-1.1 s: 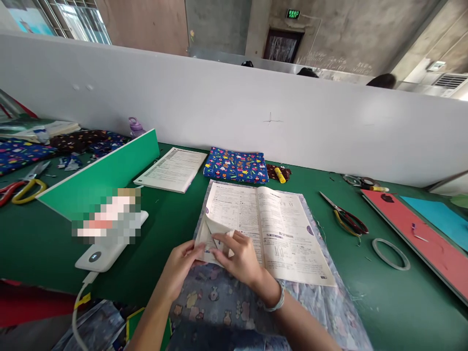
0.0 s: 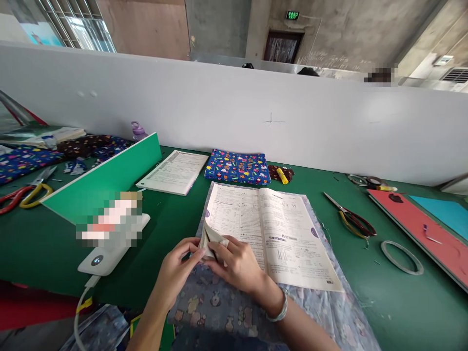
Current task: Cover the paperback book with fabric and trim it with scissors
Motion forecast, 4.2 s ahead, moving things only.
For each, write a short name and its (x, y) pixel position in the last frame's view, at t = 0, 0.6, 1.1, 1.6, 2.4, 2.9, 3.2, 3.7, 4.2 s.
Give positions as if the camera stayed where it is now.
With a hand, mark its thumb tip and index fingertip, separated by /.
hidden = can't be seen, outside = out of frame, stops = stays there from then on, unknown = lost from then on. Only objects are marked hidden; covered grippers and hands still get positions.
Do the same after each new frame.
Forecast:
open paperback book: (263, 235) (263, 236) (263, 234) (266, 233) (265, 232) (270, 234) (270, 233) (270, 233) (278, 235)
left hand: (204, 249)/(201, 261) (199, 256)/(192, 269) (198, 262)/(202, 250) (198, 262)/(202, 252) (223, 199)/(216, 193) (225, 194)/(218, 188) (227, 197)/(221, 192) (240, 205)/(233, 195) (251, 210)/(248, 198)
right hand: (207, 262)/(209, 248) (223, 242)/(219, 239) (277, 223)/(278, 207) (344, 277)/(351, 266) (316, 219)/(319, 218) unknown

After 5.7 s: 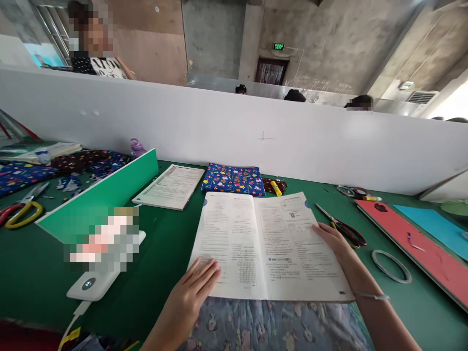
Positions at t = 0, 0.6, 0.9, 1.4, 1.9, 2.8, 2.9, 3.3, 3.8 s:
left hand: (195, 287)/(226, 273) (211, 294)/(220, 272) (254, 261)/(255, 245) (261, 249)/(264, 230) unknown
right hand: (312, 225)/(306, 226) (306, 231)/(303, 231) (306, 232)/(303, 231) (306, 232)/(306, 224) (306, 232)/(307, 225) (308, 234)/(308, 228) (308, 234)/(308, 228) (304, 226)/(303, 218) (288, 208)/(289, 204)

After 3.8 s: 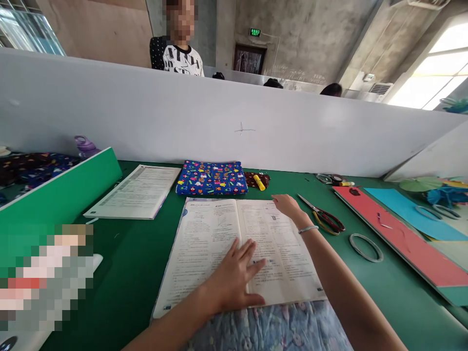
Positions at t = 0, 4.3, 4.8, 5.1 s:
left hand: (266, 304)/(267, 259) (277, 254)/(269, 242) (245, 246)/(245, 225) unknown

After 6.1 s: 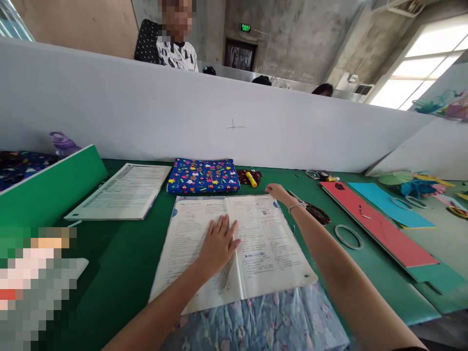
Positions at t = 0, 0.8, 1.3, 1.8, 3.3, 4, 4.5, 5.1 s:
left hand: (238, 240)/(237, 222) (243, 246)/(237, 221) (269, 294)/(276, 259) (270, 298)/(279, 269) (168, 297)/(169, 266) (207, 279)/(208, 253) stops
right hand: (264, 192)/(265, 189) (290, 222)/(286, 212) (322, 296)/(320, 273) (326, 297)/(330, 272) (236, 309)/(222, 279) (238, 313)/(223, 282) (219, 226)/(218, 212) (218, 212)/(219, 201)

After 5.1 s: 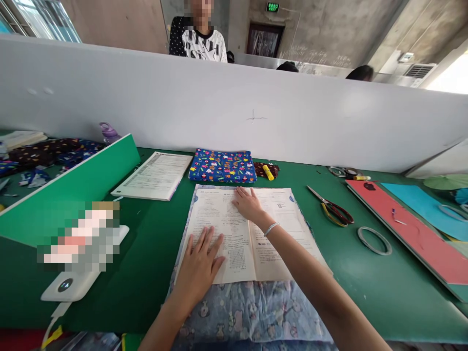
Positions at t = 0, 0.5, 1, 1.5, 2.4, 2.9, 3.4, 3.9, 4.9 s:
left hand: (223, 257)/(224, 235) (224, 257)/(224, 235) (226, 253)/(224, 234) (255, 222)/(255, 209) (254, 222)/(255, 209) (253, 222)/(255, 209) (254, 223)/(255, 209) (255, 225)/(253, 214) (255, 237)/(249, 221)
right hand: (233, 200)/(235, 190) (234, 238)/(235, 220) (237, 255)/(237, 233) (273, 227)/(267, 224) (291, 198)/(295, 202) (295, 205)/(294, 197) (272, 205)/(270, 196) (236, 198)/(232, 194) (232, 206)/(230, 196)

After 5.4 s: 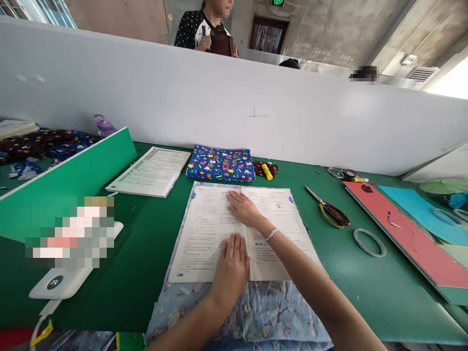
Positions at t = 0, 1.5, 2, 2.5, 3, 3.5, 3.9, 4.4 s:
left hand: (247, 257)/(246, 239) (255, 283)/(254, 256) (254, 285)/(255, 257) (205, 208)/(201, 199) (207, 205)/(202, 195) (218, 205)/(217, 193) (284, 272)/(286, 246) (288, 274)/(293, 259)
right hand: (229, 206)/(227, 195) (238, 189)/(239, 185) (245, 185)/(246, 184) (284, 195)/(280, 191) (284, 195)/(281, 190) (288, 194)/(289, 186) (298, 207)/(297, 203) (300, 209)/(293, 203)

